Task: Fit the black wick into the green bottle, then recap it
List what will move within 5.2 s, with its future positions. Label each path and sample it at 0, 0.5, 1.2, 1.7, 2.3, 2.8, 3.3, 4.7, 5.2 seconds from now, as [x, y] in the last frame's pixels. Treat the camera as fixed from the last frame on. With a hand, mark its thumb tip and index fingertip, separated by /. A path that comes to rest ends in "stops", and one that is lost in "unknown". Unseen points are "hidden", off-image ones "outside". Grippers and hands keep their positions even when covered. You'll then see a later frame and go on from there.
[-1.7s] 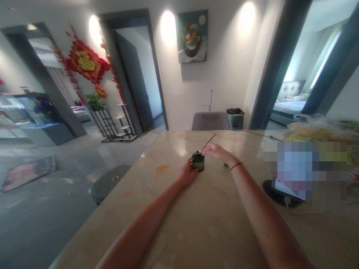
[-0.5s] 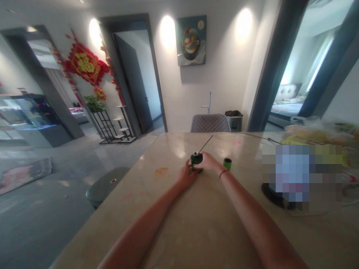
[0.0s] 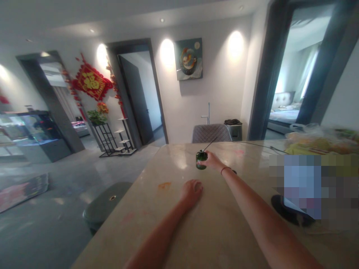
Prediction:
thin black wick: [210, 143] [213, 143] [207, 143] [202, 143] [202, 143] [202, 143] [199, 141] [208, 174] [208, 174]
green bottle cap: [234, 173] [234, 173] [234, 173] [234, 173] [234, 173] [234, 173] [234, 173] [234, 173] [206, 148]
left hand: [202, 188]/[202, 184] [201, 189]/[201, 187] [201, 186]/[202, 187] [201, 188]/[202, 187] [187, 183]/[188, 167] [191, 182]/[191, 185] stops

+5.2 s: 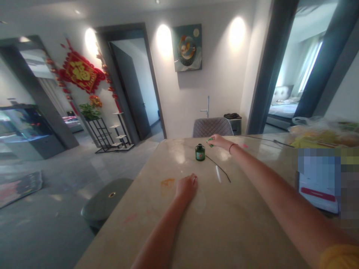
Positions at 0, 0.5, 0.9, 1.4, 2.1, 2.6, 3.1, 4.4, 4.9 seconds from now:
green glass bottle: [200, 153] [200, 153] [199, 163] [204, 174] [204, 175] [205, 174] [205, 165] stops
green bottle cap: [210, 142] [199, 142] [199, 151] [205, 162] [205, 163] [205, 162] [204, 154] stops
left hand: [196, 179]/[196, 180] [195, 180]/[196, 181] [198, 179]/[194, 174] [208, 183]/[199, 173] [208, 183]/[198, 172] [208, 182]/[200, 172] [198, 176]/[195, 177] [189, 164]/[192, 184] [192, 169]/[194, 172]
right hand: [208, 144]/[208, 145] [198, 144]/[200, 139] [198, 154]/[196, 147] [204, 166]/[201, 153] [211, 156]/[210, 152] [212, 157]/[209, 153] [221, 170]/[222, 169] [226, 164]/[232, 181] [213, 154]/[217, 166]

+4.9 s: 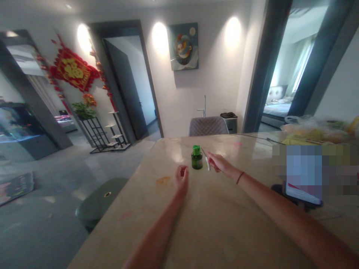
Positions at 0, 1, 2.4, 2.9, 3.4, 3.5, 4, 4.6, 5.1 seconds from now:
green glass bottle: [197, 161] [197, 162] [194, 168] [200, 171] [201, 170] [201, 171] [199, 171] [187, 173] [187, 175]
green bottle cap: [196, 150] [196, 147] [196, 153] [199, 156] [200, 156] [200, 156] [198, 154] [198, 161] [197, 161]
left hand: [187, 167]/[189, 170] [192, 169]/[186, 165] [200, 174]/[190, 164] [190, 178]/[188, 165] [200, 179]/[193, 164] [206, 180]/[197, 164] [203, 173]/[203, 162] [196, 176]/[193, 164] [197, 176]/[194, 165]
right hand: [207, 152]/[211, 164] [194, 152]/[195, 150] [194, 159]/[194, 155] [195, 159]/[197, 154] [196, 160]/[198, 156] [196, 160]/[198, 157] [191, 155]/[196, 154] [192, 158]/[198, 160] [196, 160]/[191, 155]

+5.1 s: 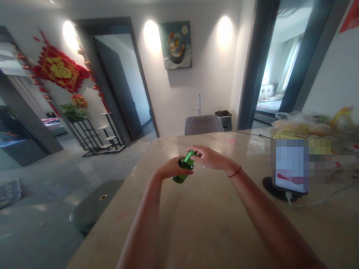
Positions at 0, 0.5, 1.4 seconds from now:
right hand: [191, 158]/[186, 153] [193, 157]/[192, 153] [195, 151]/[194, 152]

